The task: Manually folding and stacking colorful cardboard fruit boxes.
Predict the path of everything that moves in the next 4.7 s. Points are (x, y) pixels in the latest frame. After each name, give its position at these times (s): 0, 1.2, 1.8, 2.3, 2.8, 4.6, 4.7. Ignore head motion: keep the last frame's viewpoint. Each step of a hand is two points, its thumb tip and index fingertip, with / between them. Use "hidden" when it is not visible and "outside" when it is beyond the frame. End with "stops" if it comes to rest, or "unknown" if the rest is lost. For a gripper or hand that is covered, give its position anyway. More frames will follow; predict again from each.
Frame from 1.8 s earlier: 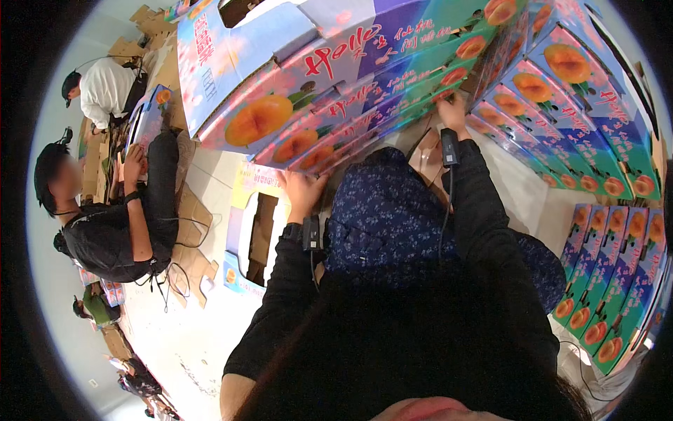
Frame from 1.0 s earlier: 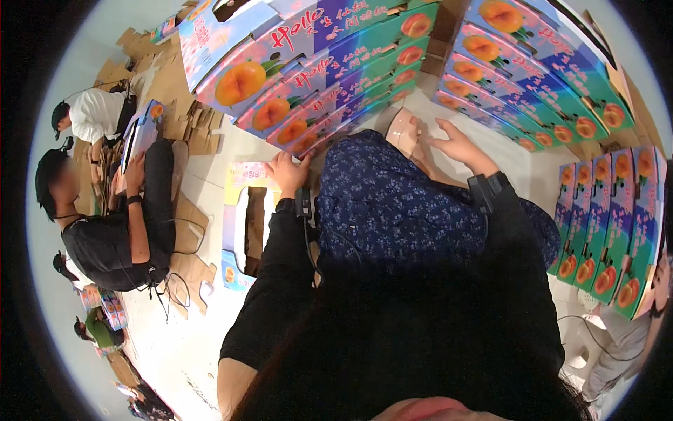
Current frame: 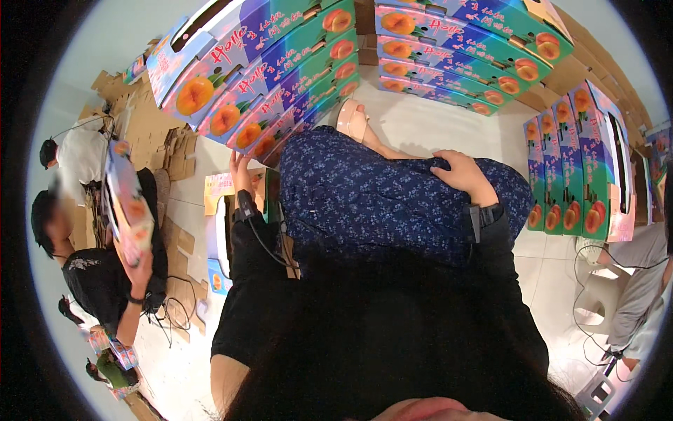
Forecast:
colorful peach box: (128, 205) (221, 228) (227, 223) (226, 229) (242, 254) (229, 235) (229, 234)
left hand: (250, 156)/(236, 150) (251, 223)/(217, 207) (249, 239)/(217, 201) (257, 290)/(224, 235) (265, 317)/(266, 265) (254, 271)/(220, 235) (255, 270)/(220, 235)
right hand: (436, 169)/(437, 153) (435, 171)/(436, 160) (419, 162)/(418, 146) (255, 186)/(263, 173) (249, 171)/(252, 179) (273, 266)/(280, 245) (273, 265)/(280, 245)

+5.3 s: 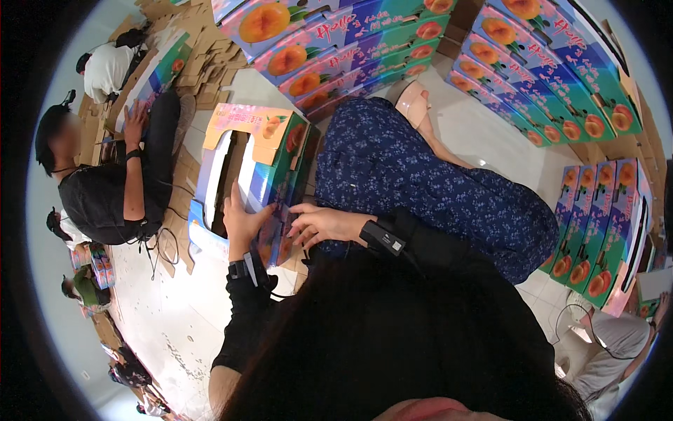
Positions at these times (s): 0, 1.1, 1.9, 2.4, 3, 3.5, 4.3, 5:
stack of five colorful peach boxes: (545, 74) (545, 74) (545, 74) (545, 74) (525, 69) (526, 73) (574, 116) (573, 108)
colorful peach box: (248, 181) (245, 180) (244, 155) stops
left hand: (271, 209)/(234, 182) (271, 201)/(235, 178) (269, 157)/(246, 130) (455, 102)/(442, 79) (451, 88)/(449, 72) (451, 90)/(444, 73) (483, 122)/(479, 95) (485, 113)/(480, 88)
right hand: (294, 226)/(292, 212) (465, 162)/(479, 150) (486, 176)/(496, 162) (536, 162)/(540, 165) (538, 150)/(545, 143) (537, 151)/(540, 143) (511, 126)/(500, 123) (521, 125)/(515, 122)

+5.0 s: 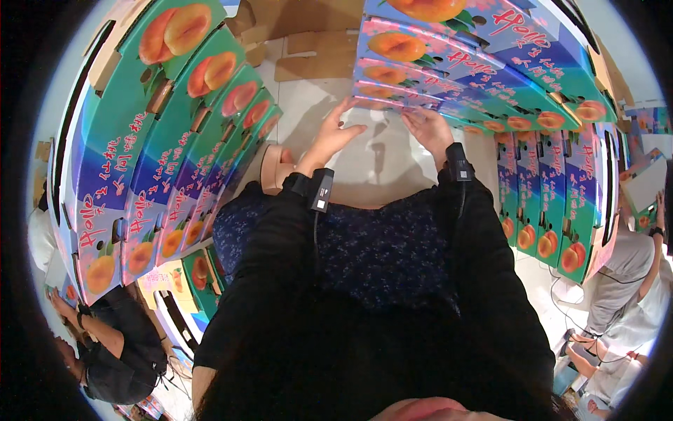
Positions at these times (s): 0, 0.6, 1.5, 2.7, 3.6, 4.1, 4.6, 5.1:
stack of five colorful peach boxes: (158, 153) (158, 153) (158, 153) (158, 153) (158, 153) (158, 153) (158, 153) (160, 135)
stack of five colorful peach boxes: (473, 63) (479, 58) (485, 54) (478, 68) (464, 65) (465, 40) (481, 31) (481, 31)
left hand: (364, 128)/(348, 97) (370, 140)/(360, 106) (373, 110)/(356, 88) (370, 120)/(365, 89) (375, 109)/(362, 84) (374, 214)/(395, 177) (169, 264)/(154, 262) (163, 239)/(154, 226)
right hand: (416, 108)/(409, 106) (454, 99)/(448, 98) (474, 108)/(485, 108) (482, 121)/(490, 121) (481, 121)/(479, 120) (446, 99)/(443, 102) (307, 141)/(307, 120) (286, 105)/(289, 86)

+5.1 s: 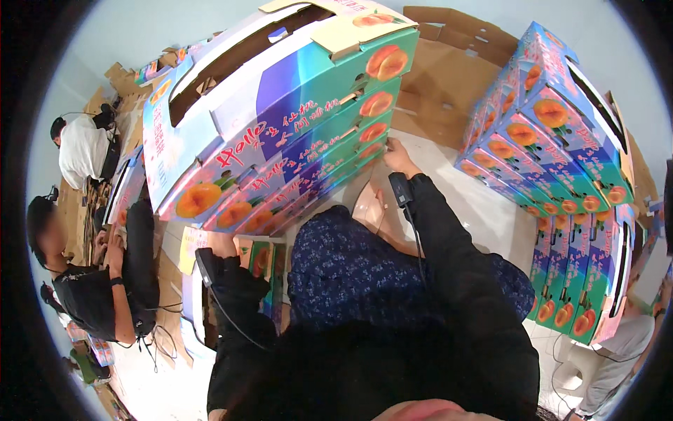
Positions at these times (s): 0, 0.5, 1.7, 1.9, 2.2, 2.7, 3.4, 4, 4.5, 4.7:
stack of five colorful peach boxes: (279, 126) (289, 130) (327, 134) (328, 127) (323, 130) (331, 134) (367, 120) (364, 101) (369, 101) (368, 96)
left hand: (242, 215)/(234, 199) (248, 203)/(242, 189) (253, 194)/(250, 182) (246, 189)/(244, 178) (240, 188)/(239, 177) (216, 204)/(215, 192) (262, 154)/(265, 147) (287, 126)/(291, 123) (287, 139)/(290, 132) (284, 132)/(292, 126)
right hand: (379, 152)/(385, 138) (371, 158)/(371, 149) (409, 172)/(405, 168) (413, 172)/(409, 168) (420, 148)/(407, 147) (408, 155)/(405, 148) (453, 145)/(447, 145) (461, 120)/(451, 119) (450, 151)/(444, 155) (466, 174)/(463, 172)

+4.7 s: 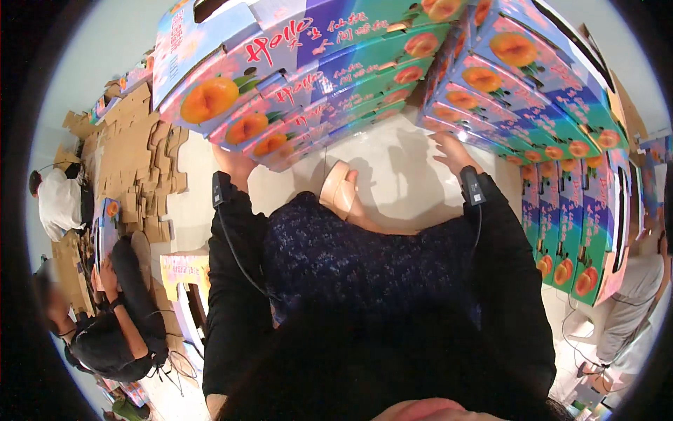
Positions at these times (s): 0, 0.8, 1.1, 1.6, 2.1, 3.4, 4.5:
stack of five colorful peach boxes: (305, 72) (311, 106) stops
colorful peach box: (264, 291) (264, 291) (259, 294) (267, 306) (267, 313) stops
colorful peach box: (189, 303) (189, 303) (215, 322) (219, 297) (221, 286) stops
colorful peach box: (106, 238) (106, 238) (106, 238) (106, 238) (106, 238) (114, 172) (141, 244)
left hand: (228, 132)/(238, 122) (199, 333)/(178, 342) (196, 360)/(201, 350) (191, 343)/(198, 327) (169, 323)/(165, 329) (144, 211)/(106, 201) (144, 312)/(134, 302)
right hand: (434, 132)/(431, 130) (434, 179)/(423, 176) (436, 181)/(426, 179) (432, 181)/(425, 180) (428, 185)/(423, 181) (434, 193)/(430, 189) (232, 307)/(178, 231)

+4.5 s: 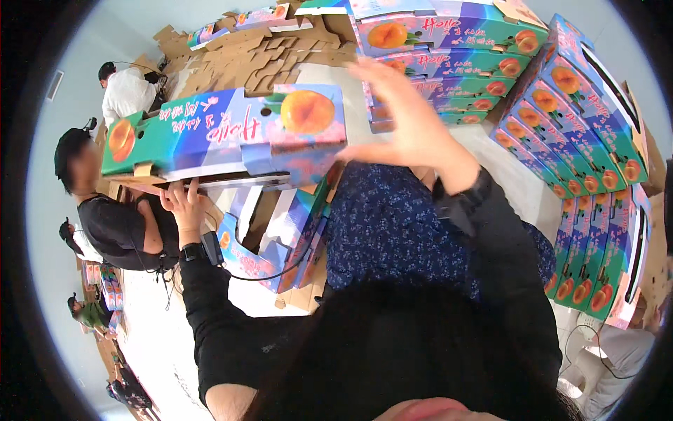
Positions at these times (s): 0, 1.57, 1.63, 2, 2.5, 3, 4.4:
colorful peach box: (313, 247) (313, 247) (313, 247) (313, 247) (313, 247) (313, 247) (321, 202)
colorful peach box: (268, 229) (268, 229) (268, 229) (268, 229) (268, 229) (268, 229) (307, 194)
colorful peach box: (226, 137) (275, 128) (264, 126) (273, 189) (261, 195) (262, 192) (282, 142)
left hand: (194, 195)/(193, 178) (322, 221)/(295, 197) (285, 208)/(273, 193) (253, 215)/(245, 210) (256, 221)/(250, 209) (224, 272)/(234, 266) (269, 204)/(276, 201)
right hand: (351, 156)/(356, 79) (343, 251)/(381, 177) (324, 248)/(368, 167) (275, 253)/(292, 221) (294, 218)/(309, 217) (321, 138)/(340, 116) (318, 126)/(328, 95)

